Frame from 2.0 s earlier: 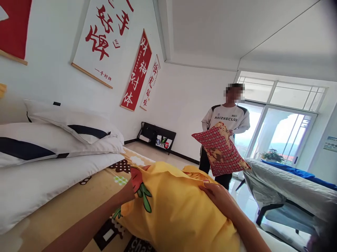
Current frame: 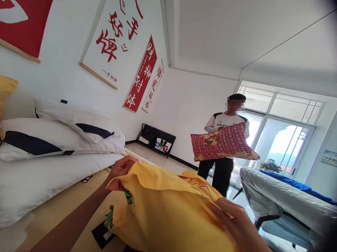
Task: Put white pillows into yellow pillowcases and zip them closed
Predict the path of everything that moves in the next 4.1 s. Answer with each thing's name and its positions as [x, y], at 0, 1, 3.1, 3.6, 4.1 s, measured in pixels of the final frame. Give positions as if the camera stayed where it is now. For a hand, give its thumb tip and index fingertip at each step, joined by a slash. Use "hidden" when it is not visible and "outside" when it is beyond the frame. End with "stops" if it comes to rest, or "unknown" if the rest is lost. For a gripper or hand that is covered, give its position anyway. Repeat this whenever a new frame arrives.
yellow pillowcase with carrot print: [166, 210] [185, 211] [176, 203] [168, 191] [130, 201]
plain white pillow: hidden outside [223, 247] [224, 246] [189, 244]
left hand: [137, 162]/[136, 168] [148, 195]/[149, 195] [152, 178]/[151, 162] [153, 173]/[153, 173] [141, 170]/[138, 172]
right hand: [206, 206]/[211, 218] [216, 194]/[219, 206] [231, 216]/[229, 219] [251, 242]/[241, 236] [237, 191]/[254, 180]

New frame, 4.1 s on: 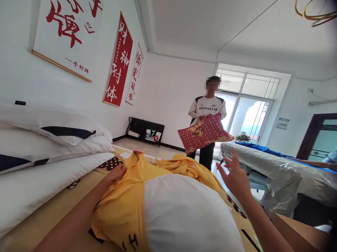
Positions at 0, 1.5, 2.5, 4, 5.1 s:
yellow pillowcase with carrot print: [124, 196] [144, 184] [129, 216] [133, 192] [129, 211]
plain white pillow: [182, 216] [196, 191] [183, 207] [173, 197] [171, 200]
left hand: [131, 165]/[128, 167] [157, 205]/[159, 204] [110, 205]/[104, 201] [117, 186]/[119, 196] [113, 208]/[120, 201]
right hand: [215, 163]/[228, 151] [168, 174]/[161, 172] unknown

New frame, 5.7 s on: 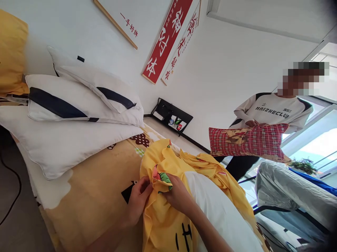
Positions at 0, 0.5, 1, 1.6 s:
yellow pillowcase with carrot print: [164, 200] [168, 199] [170, 193] [170, 195]
plain white pillow: [219, 210] [222, 213] [227, 214] [225, 209]
left hand: [154, 184]/[156, 182] [165, 181]/[159, 190] [152, 185]/[148, 197] [160, 188]/[161, 187]
right hand: [166, 189]/[162, 187] [176, 182]/[173, 184] [180, 184]/[175, 180] [169, 186]/[169, 186]

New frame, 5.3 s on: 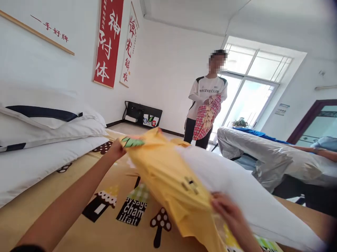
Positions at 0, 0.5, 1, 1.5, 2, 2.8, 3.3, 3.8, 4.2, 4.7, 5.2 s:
yellow pillowcase with carrot print: [168, 182] [155, 185] [142, 187] [138, 190] [127, 199] [121, 192] [132, 184] [141, 178] [148, 164] [147, 163] [133, 171]
plain white pillow: [237, 193] [217, 187] [200, 182] [194, 180] [187, 186] [196, 189] [209, 185] [203, 195] [207, 198] [200, 209] [198, 213]

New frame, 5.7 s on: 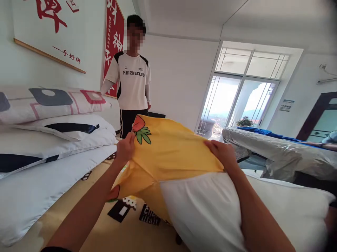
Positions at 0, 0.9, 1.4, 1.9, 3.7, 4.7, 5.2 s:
yellow pillowcase with carrot print: [161, 157] [151, 165] [161, 174] hidden [138, 189] [124, 190] [120, 187]
plain white pillow: [226, 210] [215, 197] [207, 194] [193, 197] [187, 189] [189, 197] [189, 201]
left hand: [135, 133]/[135, 139] [140, 155]/[136, 152] [150, 166]/[147, 168] unknown
right hand: [199, 141]/[203, 152] [219, 178]/[216, 169] unknown

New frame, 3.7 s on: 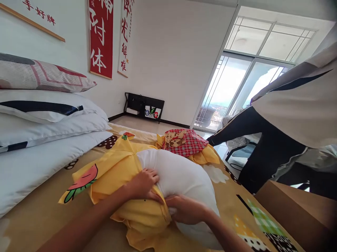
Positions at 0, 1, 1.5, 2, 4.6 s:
yellow pillowcase with carrot print: [124, 185] [108, 185] [101, 184] [109, 175] [161, 161]
plain white pillow: [182, 185] [182, 195] [182, 201] [192, 207] [164, 183]
left hand: [164, 205]/[155, 186] [156, 145]/[158, 145] [169, 156]/[169, 157] [185, 155]/[181, 159] [156, 161]/[158, 154]
right hand: [175, 218]/[164, 217] [161, 189]/[159, 194] [153, 192]/[150, 196] [202, 232]/[216, 212] [179, 163]/[177, 157]

